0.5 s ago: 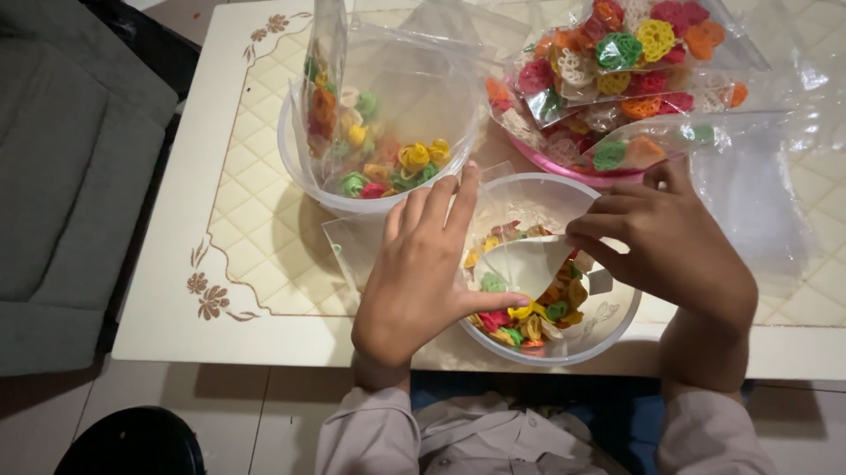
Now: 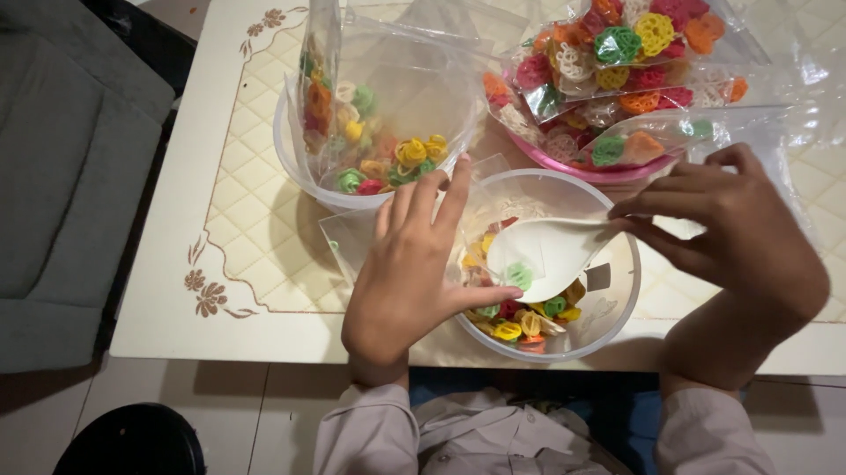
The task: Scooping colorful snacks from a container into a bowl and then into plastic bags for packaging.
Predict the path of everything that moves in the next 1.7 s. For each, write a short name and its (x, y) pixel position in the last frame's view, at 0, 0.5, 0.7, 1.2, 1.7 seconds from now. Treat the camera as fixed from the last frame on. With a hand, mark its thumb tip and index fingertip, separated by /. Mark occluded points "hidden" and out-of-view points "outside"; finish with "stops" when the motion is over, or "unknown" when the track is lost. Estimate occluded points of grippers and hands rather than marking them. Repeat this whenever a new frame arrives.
white plastic spoon: (550, 252) (600, 190) (569, 183) (521, 261) (525, 264)
light green snack piece: (517, 276) (544, 202) (504, 235) hidden hidden
clear plastic bag: (426, 236) (407, 239) (414, 239) (427, 241) (427, 242)
right hand: (628, 231)/(617, 216) (675, 185)/(684, 181) (641, 179)/(663, 182) (546, 254)/(557, 256) (573, 243)/(569, 230)

